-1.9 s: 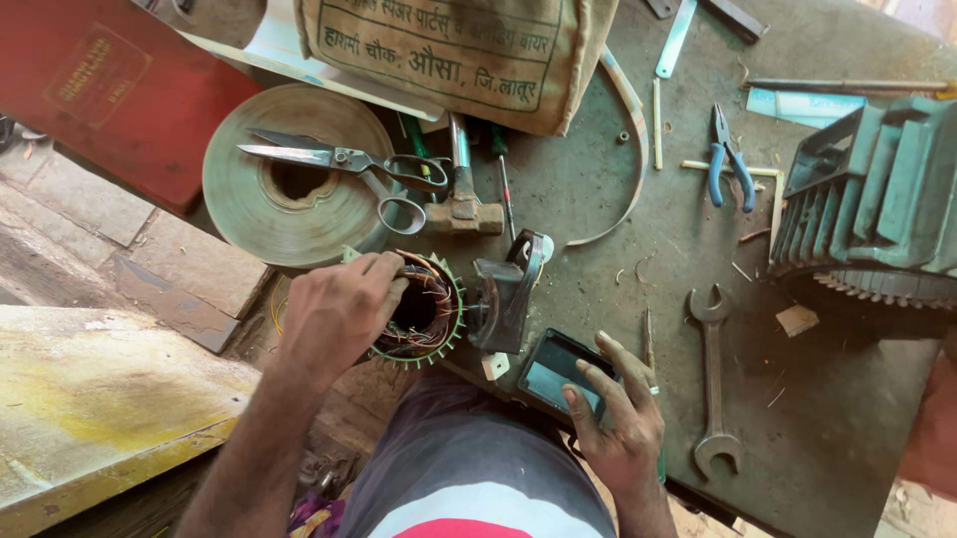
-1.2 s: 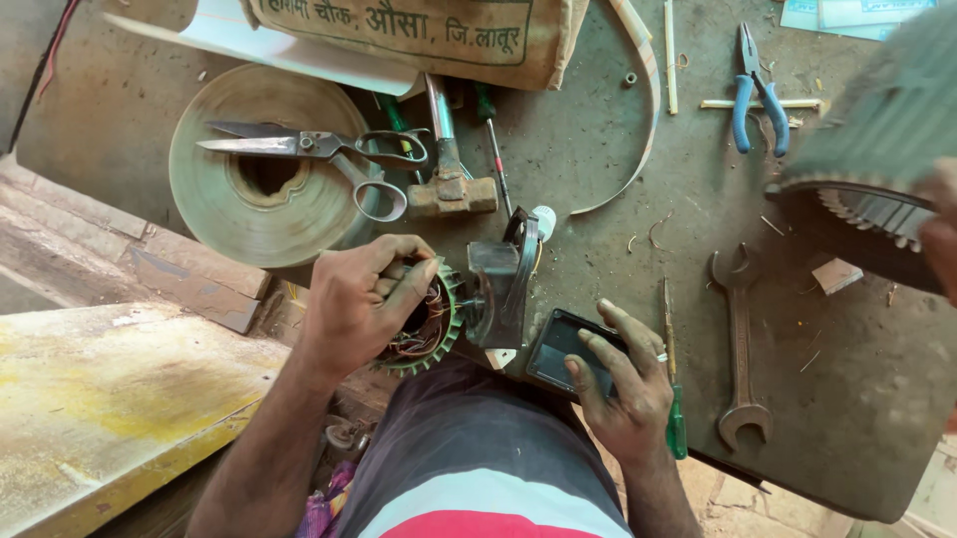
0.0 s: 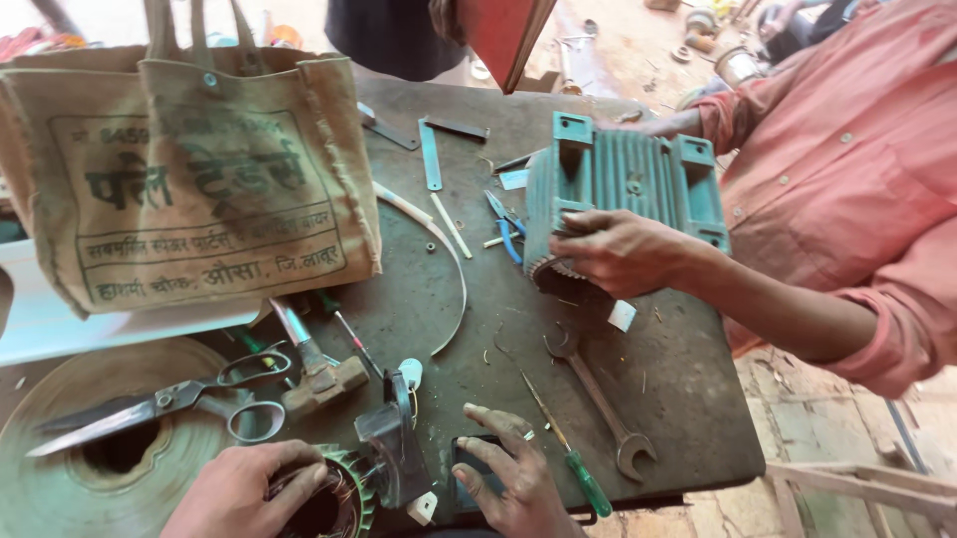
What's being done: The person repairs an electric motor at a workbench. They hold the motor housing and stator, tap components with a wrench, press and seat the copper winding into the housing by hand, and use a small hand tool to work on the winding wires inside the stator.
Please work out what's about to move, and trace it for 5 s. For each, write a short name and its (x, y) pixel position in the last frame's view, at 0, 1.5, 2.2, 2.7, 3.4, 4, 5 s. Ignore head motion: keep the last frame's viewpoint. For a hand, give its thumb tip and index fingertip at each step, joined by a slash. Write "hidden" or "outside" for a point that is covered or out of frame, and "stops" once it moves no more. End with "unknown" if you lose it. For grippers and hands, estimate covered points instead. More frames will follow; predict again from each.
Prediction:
green finned motor with copper windings: (326, 501) (314, 520) (308, 517) stops
left hand: (328, 474)/(324, 457) (321, 505)/(318, 493) (288, 506)/(287, 478) (291, 505)/(287, 499) outside/(304, 524) outside/(311, 532) outside
right hand: (456, 471)/(464, 445) (442, 481)/(452, 452) (442, 483)/(453, 453) (438, 484)/(449, 455) (437, 481)/(446, 451) (399, 489)/(404, 458) (323, 487)/(338, 470)

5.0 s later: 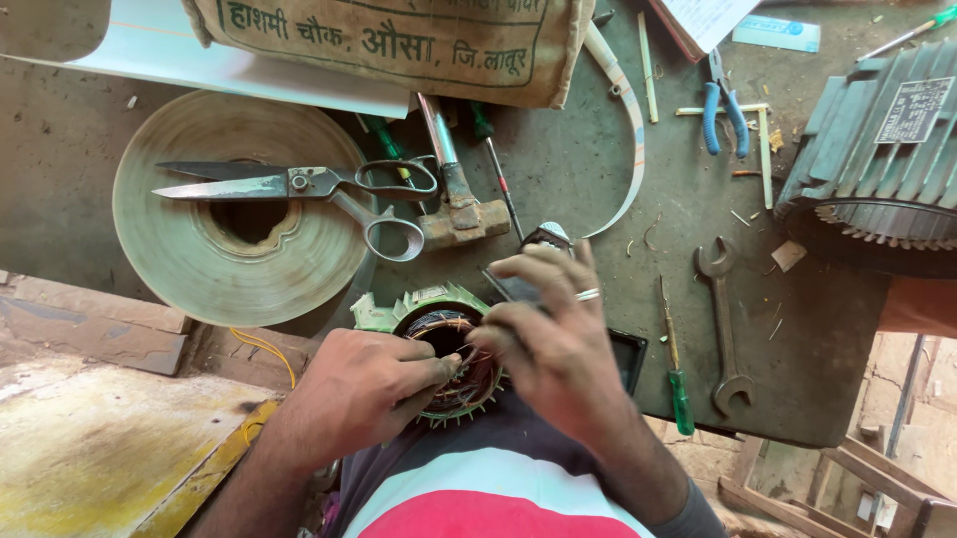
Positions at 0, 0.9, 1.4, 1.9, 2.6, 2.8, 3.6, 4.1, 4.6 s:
left hand: (438, 393)/(450, 373) (441, 389)/(449, 363) (448, 373)/(439, 357) (446, 364)/(438, 348) (444, 368)/(421, 366) (442, 367)/(421, 367) (445, 348)/(428, 330) (482, 385)/(465, 370) (437, 347)/(430, 350)
right hand: (480, 335)/(495, 322) (525, 330)/(497, 327) (502, 340)/(475, 315) (489, 349)/(477, 320) (477, 350)/(481, 321) (478, 351)/(477, 326) (516, 386)/(523, 379) (517, 387)/(524, 376) (496, 364)/(495, 344)

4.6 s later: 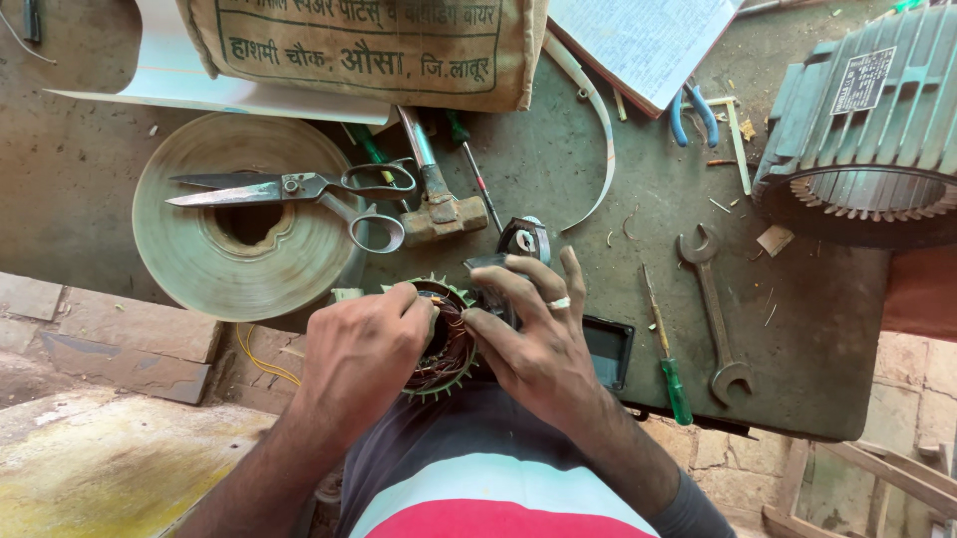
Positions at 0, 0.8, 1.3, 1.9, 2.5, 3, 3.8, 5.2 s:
green-handled screwdriver: (664, 347) (664, 347) (664, 347) (662, 333) (585, 420) (561, 426) (514, 409) (538, 415)
small yellow insulation sleeve piece: hidden (507, 328) (598, 314) (657, 332) stops
left hand: (413, 323)/(406, 325) (426, 353)/(424, 333) (431, 365)/(447, 327) (446, 357)/(455, 332) (415, 352)/(423, 339) (426, 359)/(433, 342) (449, 348)/(445, 324) (439, 347)/(440, 331)
right hand: (469, 338)/(467, 318) (528, 324)/(526, 317) (621, 313)/(621, 306) (660, 337)/(676, 327) (582, 421)/(549, 357) (535, 407)/(488, 344) (508, 425)/(487, 351) (530, 433)/(521, 359)

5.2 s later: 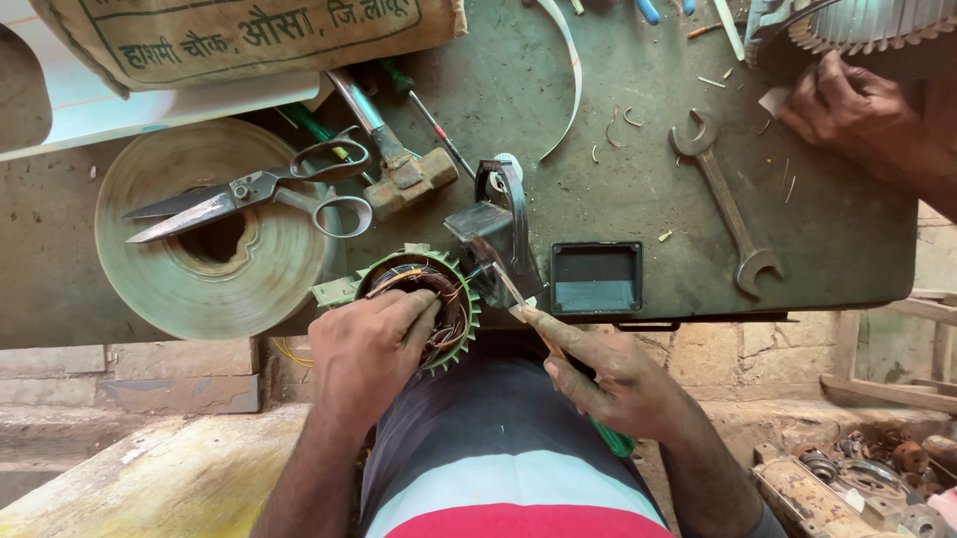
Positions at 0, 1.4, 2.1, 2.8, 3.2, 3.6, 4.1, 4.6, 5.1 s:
green-handled screwdriver: (553, 351) (576, 369) (568, 378) (561, 386) (565, 389) (568, 385) (554, 396) (566, 394) (587, 350)
left hand: (436, 310)/(432, 294) (417, 314)/(408, 298) (419, 319)/(411, 301) (426, 316)/(422, 299) (431, 315)/(427, 299) (434, 315)/(431, 299) (437, 321)/(431, 307) stops
right hand: (550, 371)/(523, 301) (562, 383)/(536, 316) (553, 396)/(516, 327) (539, 390)/(492, 317) (542, 387)/(488, 316) (541, 384)/(485, 313) (528, 391)/(490, 322) (533, 384)/(489, 316) (534, 344)/(492, 327)

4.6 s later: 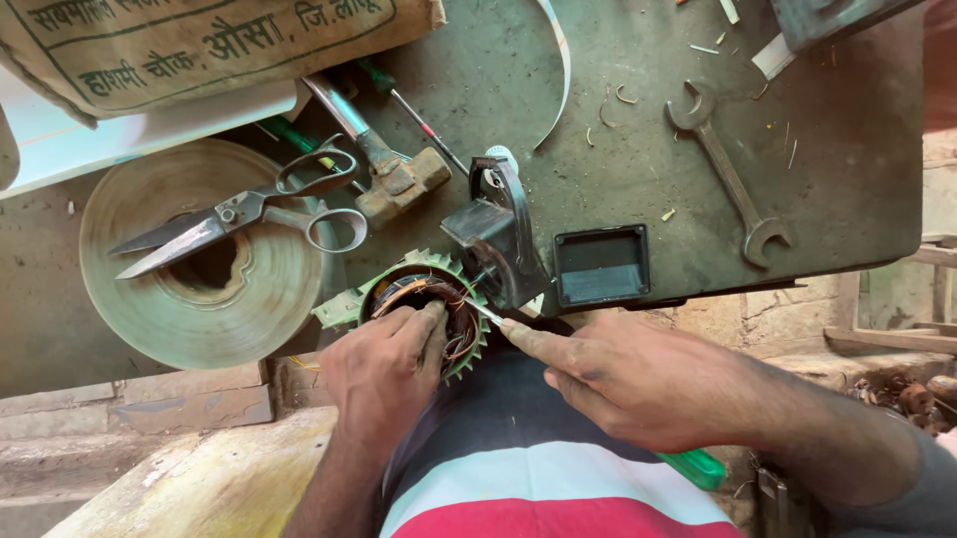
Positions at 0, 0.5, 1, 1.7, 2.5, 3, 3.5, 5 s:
green finned motor with copper windings: (425, 315) (425, 315) (426, 311) (425, 311) (423, 312) (412, 298) (423, 307) (422, 310)
green-handled screwdriver: (588, 390) (606, 345) (585, 375) (545, 388) (546, 348) (567, 326) (594, 327) (606, 324)
left hand: (444, 321)/(439, 312) (445, 322)/(441, 312) (447, 319)/(441, 309) (446, 312)/(438, 298) (441, 317)/(433, 294) (423, 295)/(412, 283) (435, 325)/(433, 307) (435, 307)/(421, 305)
right hand: (553, 383)/(500, 317) (552, 344)/(505, 328) (548, 371)/(497, 310) (520, 374)/(489, 306) (544, 355)/(510, 315) (556, 330)/(558, 287) (573, 325)/(581, 289) (585, 324)/(590, 281)

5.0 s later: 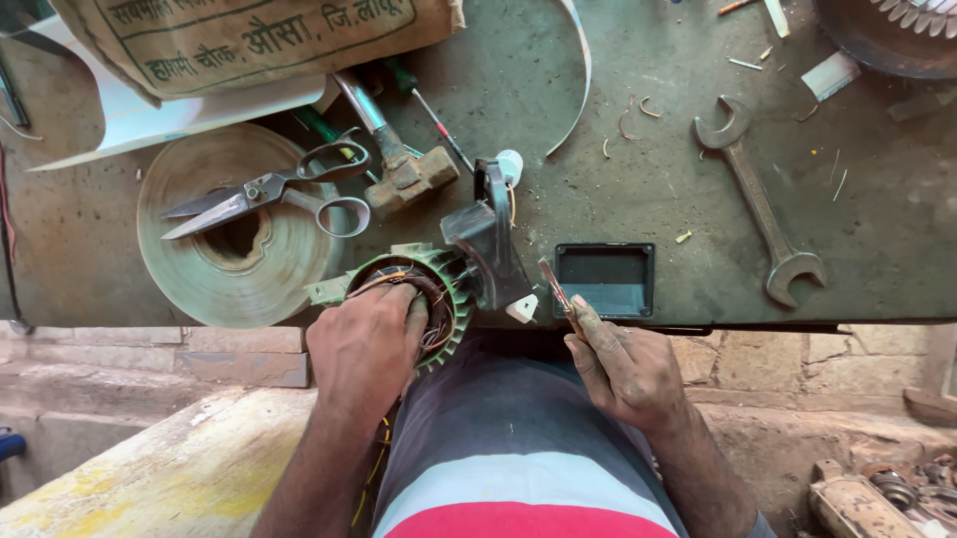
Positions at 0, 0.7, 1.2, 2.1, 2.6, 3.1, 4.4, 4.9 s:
green-handled screwdriver: (591, 344) (561, 353) (526, 361) (522, 361) (526, 360) (532, 364) (542, 368) (543, 410)
left hand: (422, 302)/(411, 298) (412, 313)/(409, 295) (433, 322)/(427, 308) (432, 323)/(421, 322) (426, 321)/(408, 329) (397, 310)/(395, 304) (419, 301)/(409, 291) (419, 309)/(416, 297)
right hand: (571, 341)/(579, 298) (554, 371)/(547, 318) (518, 379)/(515, 327) (509, 371)/(513, 320) (515, 369)/(518, 317) (519, 374)/(523, 318) (528, 378)/(531, 323) (519, 404)/(500, 328)

